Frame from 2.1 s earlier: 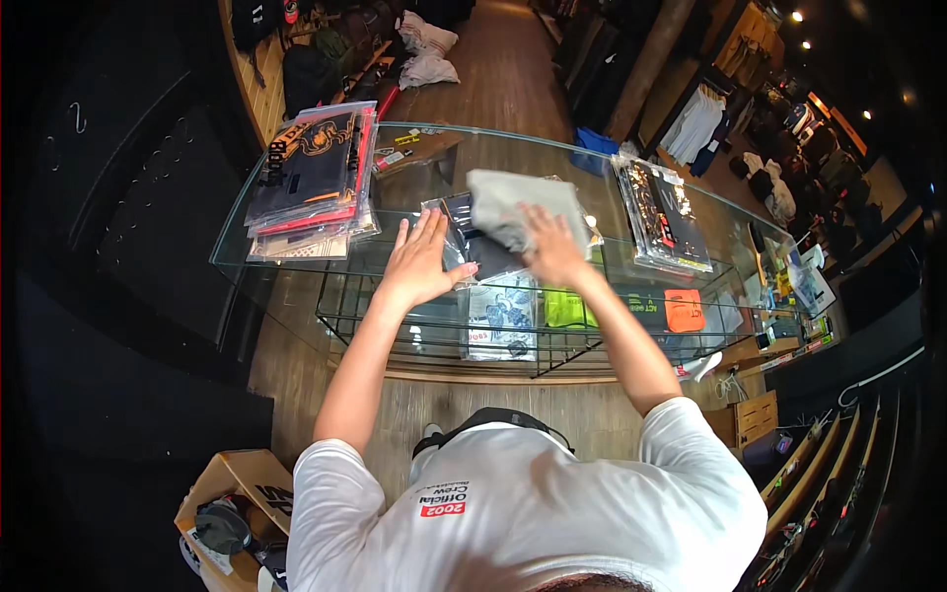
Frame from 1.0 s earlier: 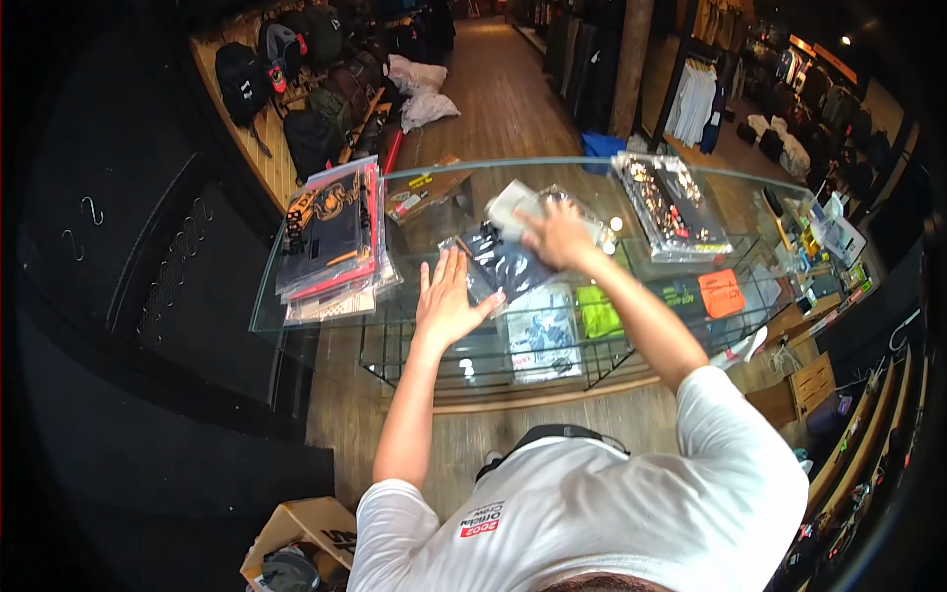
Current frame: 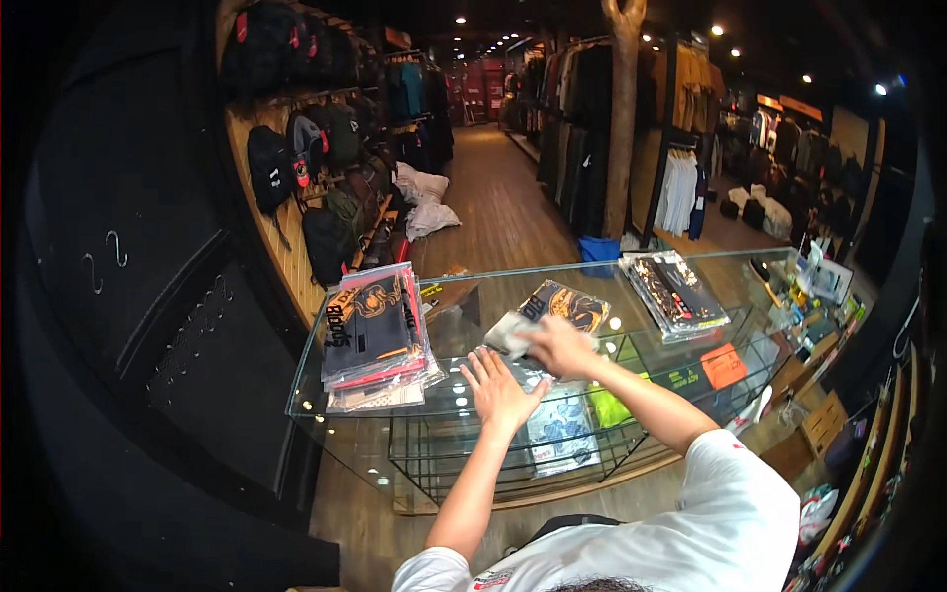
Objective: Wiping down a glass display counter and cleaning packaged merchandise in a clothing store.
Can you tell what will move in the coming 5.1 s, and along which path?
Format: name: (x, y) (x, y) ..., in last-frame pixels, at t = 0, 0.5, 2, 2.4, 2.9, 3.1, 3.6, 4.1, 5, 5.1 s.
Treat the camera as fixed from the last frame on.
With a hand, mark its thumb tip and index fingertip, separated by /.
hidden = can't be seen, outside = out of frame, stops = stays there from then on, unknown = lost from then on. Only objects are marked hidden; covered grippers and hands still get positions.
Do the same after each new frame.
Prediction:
light grey cleaning cloth: (513, 334) (504, 349) (662, 213) (516, 342) (505, 346) (544, 360) (509, 329) (583, 261) (641, 282) (678, 276)
bagged black shirt with orange print and red tag: (553, 323) (555, 324) (541, 307) (566, 309) (559, 318) (562, 320) (561, 327) (558, 330) (560, 354) (570, 335)
left hand: (547, 382)/(488, 352) (558, 382)/(518, 349) (491, 335)/(456, 317) (544, 369)/(496, 348) (546, 378)/(490, 340) (559, 382)/(492, 338) (547, 392)/(491, 343) (555, 393)/(501, 340) (559, 394)/(576, 377) (538, 349)/(547, 342)
right hand: (535, 349)/(520, 331) (536, 365)/(522, 346) (675, 245)/(679, 221) (539, 350)/(525, 329) (528, 367)/(515, 352) (570, 369)/(561, 364) (528, 337)/(524, 314) (579, 279)/(577, 260) (643, 296)/(652, 280) (674, 289)/(685, 277)

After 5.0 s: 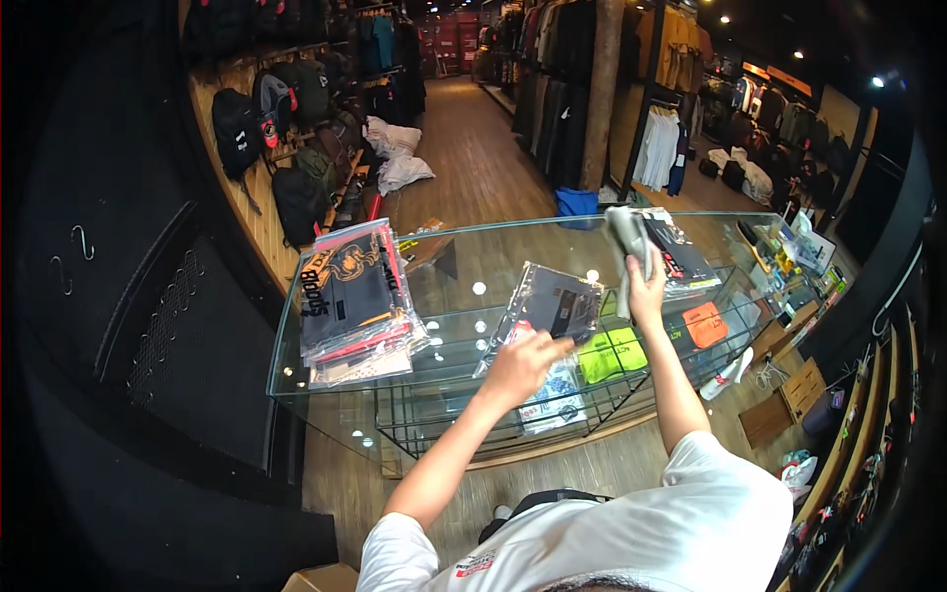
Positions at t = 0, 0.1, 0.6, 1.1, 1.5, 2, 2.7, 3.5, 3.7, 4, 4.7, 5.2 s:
light grey cleaning cloth: (627, 240) (668, 235) (494, 294) (508, 259) (558, 254) (581, 253) (580, 262) (579, 271) stops
bagged black shirt with orange print and red tag: (547, 315) (559, 296) (551, 299) (535, 315) (536, 308) (570, 314) (730, 236) (648, 250) (656, 250) (653, 250) (700, 217) (692, 224)
stack of bagged dark shirts: (673, 255) (673, 255) (673, 255) (673, 255) (673, 255) (673, 255) (660, 258) (644, 261) (652, 259) (651, 261) (697, 211) (691, 215)
left hand: (547, 357)/(564, 339) (525, 310)/(534, 303) (502, 345)/(464, 305) (493, 341)/(461, 311) (484, 340)/(458, 311) (505, 366)/(524, 352) (692, 173)/(698, 144) (617, 253)/(585, 238) (624, 255)/(593, 238) (614, 249)/(608, 253) (658, 218)/(642, 188) (647, 230)/(624, 217)
right hand: (631, 255)/(641, 239) (665, 249)/(676, 237) (507, 314)/(504, 287) (525, 282)/(520, 260) (568, 268)/(561, 253) (562, 268)/(560, 254) (691, 256)/(684, 241) (656, 245)/(654, 231) (660, 244)/(656, 232) (656, 250)/(655, 232) (690, 216)/(680, 205) (679, 230)/(679, 214)

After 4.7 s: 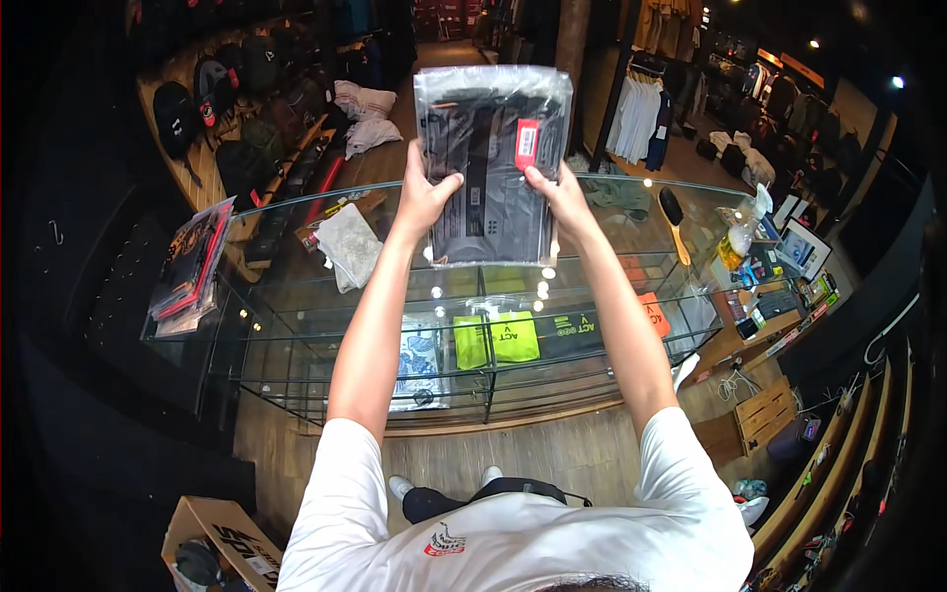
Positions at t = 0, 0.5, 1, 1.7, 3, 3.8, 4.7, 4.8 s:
light grey cleaning cloth: (349, 244) (349, 244) (349, 244) (349, 244) (278, 174) (260, 242) (224, 317) (227, 320)
bagged black shirt with orange print and red tag: (491, 172) (491, 183) (456, 218) (427, 252) stops
stack of bagged dark shirts: (491, 163) (487, 170) (460, 230) (431, 254) stops
bagged black shirt with orange Bloods graphic: (188, 258) (188, 258) (188, 258) (188, 258) (257, 281) (275, 278) (270, 267) (271, 265)
left hand: (457, 178)/(437, 141) (446, 194)/(425, 180) (457, 227)/(452, 230) (216, 298)/(203, 286) (297, 302)/(301, 292) (299, 318)/(241, 310) (288, 327)/(230, 322) (287, 329)/(231, 321)
right hand: (522, 173)/(523, 159) (509, 193)/(527, 172) (507, 214)/(508, 214) (424, 202)/(428, 178) (299, 154)/(298, 147) (287, 242)/(266, 239) (250, 296)/(215, 286) (261, 312)/(239, 306)

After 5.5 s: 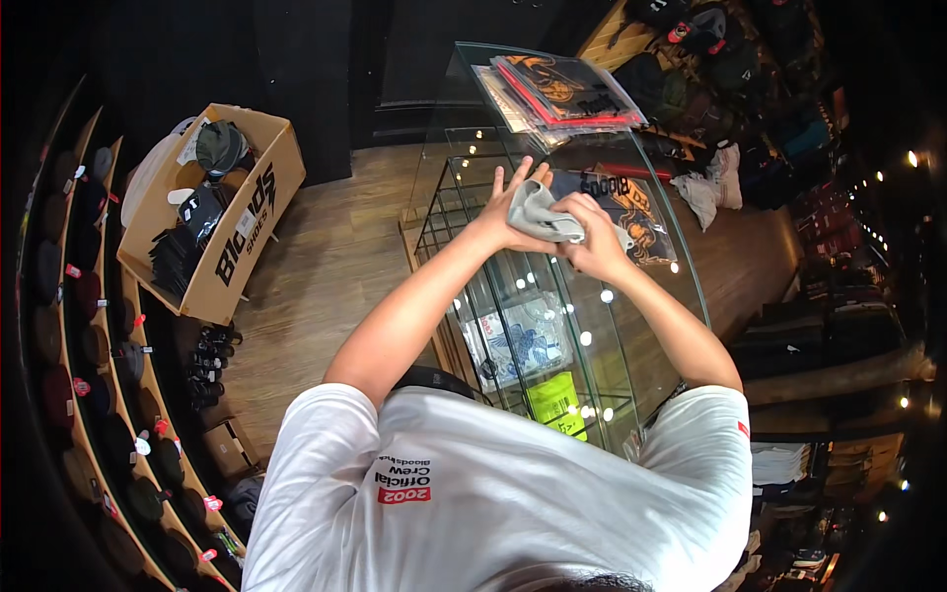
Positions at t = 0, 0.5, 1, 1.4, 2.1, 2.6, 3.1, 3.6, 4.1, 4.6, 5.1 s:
light grey cleaning cloth: (542, 216) (577, 237) (555, 192) (675, 201) (787, 234) (610, 194) (667, 210) (651, 213) (649, 214) (621, 184) (554, 219)
bagged black shirt with orange Bloods graphic: (610, 215) (618, 214) (619, 230) (619, 229) (683, 229) (623, 240) stops
left hand: (562, 262)/(553, 177) (562, 257)/(548, 172) (558, 262)/(550, 181) (555, 264)/(565, 190) (629, 154)/(633, 143) (568, 232)/(567, 185) unknown
right hand: (579, 232)/(569, 207) (604, 263)/(601, 231) (602, 215)/(584, 184) (690, 221)/(691, 200) (785, 239)/(800, 227) (649, 219)/(633, 184) (673, 229)/(672, 204) (658, 242)/(654, 210) (658, 231)/(654, 205) (639, 204)/(632, 182) (587, 231)/(571, 212)

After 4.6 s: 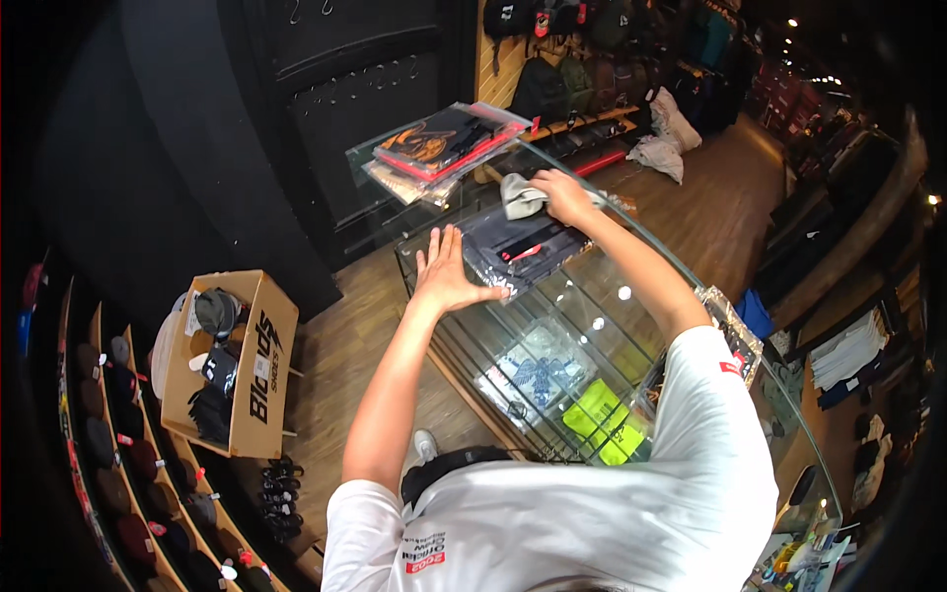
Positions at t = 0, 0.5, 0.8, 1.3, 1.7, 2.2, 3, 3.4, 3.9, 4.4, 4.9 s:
light grey cleaning cloth: (524, 195) (474, 260) (550, 205) (512, 197) (552, 198) (592, 221) (679, 250) (607, 194) (540, 200) (476, 243) (562, 248)
bagged black shirt with orange Bloods graphic: (525, 240) (533, 239) (522, 243) (491, 238) (456, 227) (448, 225) (527, 220) (537, 257) (514, 255) (508, 245) (501, 250)
left hand: (504, 300)/(450, 231) (491, 313)/(442, 241) (482, 268)/(464, 237) (484, 264)/(455, 226) (489, 262)/(459, 227) (481, 263)/(468, 235) (491, 197)/(490, 174) (480, 268)/(465, 222) (504, 284)/(457, 234) (457, 262)/(457, 241) (473, 263)/(481, 250)
right hand: (548, 202)/(529, 188) (504, 254)/(480, 246) (579, 222)/(554, 195) (543, 210)/(518, 190) (578, 210)/(561, 187) (607, 235)/(605, 211) (654, 225)/(651, 203) (616, 208)/(612, 177) (572, 213)/(553, 190) (504, 254)/(482, 232) (581, 259)/(568, 239)

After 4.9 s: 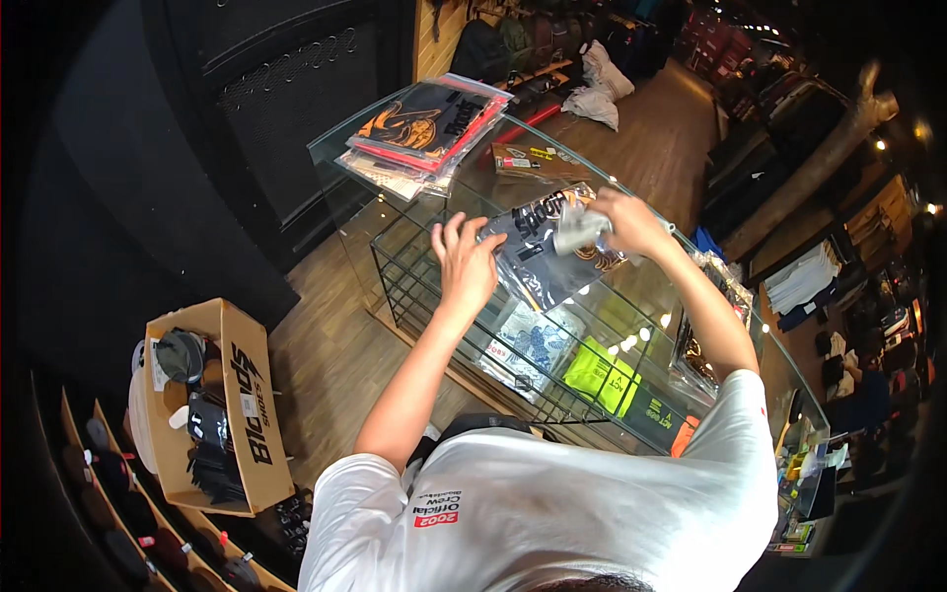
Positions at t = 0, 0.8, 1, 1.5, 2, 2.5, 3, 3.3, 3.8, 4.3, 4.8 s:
light grey cleaning cloth: (580, 228) (604, 236) (627, 266) (627, 266) (627, 266) (623, 223) (515, 162) (589, 179) (546, 160) (502, 182) (488, 196)
bagged black shirt with orange Bloods graphic: (550, 246) (535, 149) (671, 224) (710, 316) (699, 346) hidden hidden hidden (717, 316) stops
bagged black shirt with orange Bloods graphic: (429, 120) (429, 120) (429, 120) (429, 120) (429, 120) (426, 122) (524, 198) (529, 207) (503, 197) (534, 213) (556, 212)
left hand: (490, 253)/(497, 238) (498, 152)/(494, 130) (627, 172)/(623, 140) (686, 327)/(674, 299) (589, 222)/(577, 199) (479, 148)/(461, 149) (550, 257)/(552, 244) (560, 277)/(549, 245) (510, 250)/(484, 216) (501, 263)/(480, 232) (511, 270)/(489, 222)
right hand: (599, 238)/(585, 218) (600, 267)/(610, 229) (721, 260)/(699, 238) (720, 348)/(740, 321) (672, 307)/(678, 267) (652, 252)/(650, 230) (566, 184)/(563, 160) (610, 202)/(604, 182) (571, 197)/(556, 169) (529, 193)/(515, 165) (499, 232)/(495, 194)

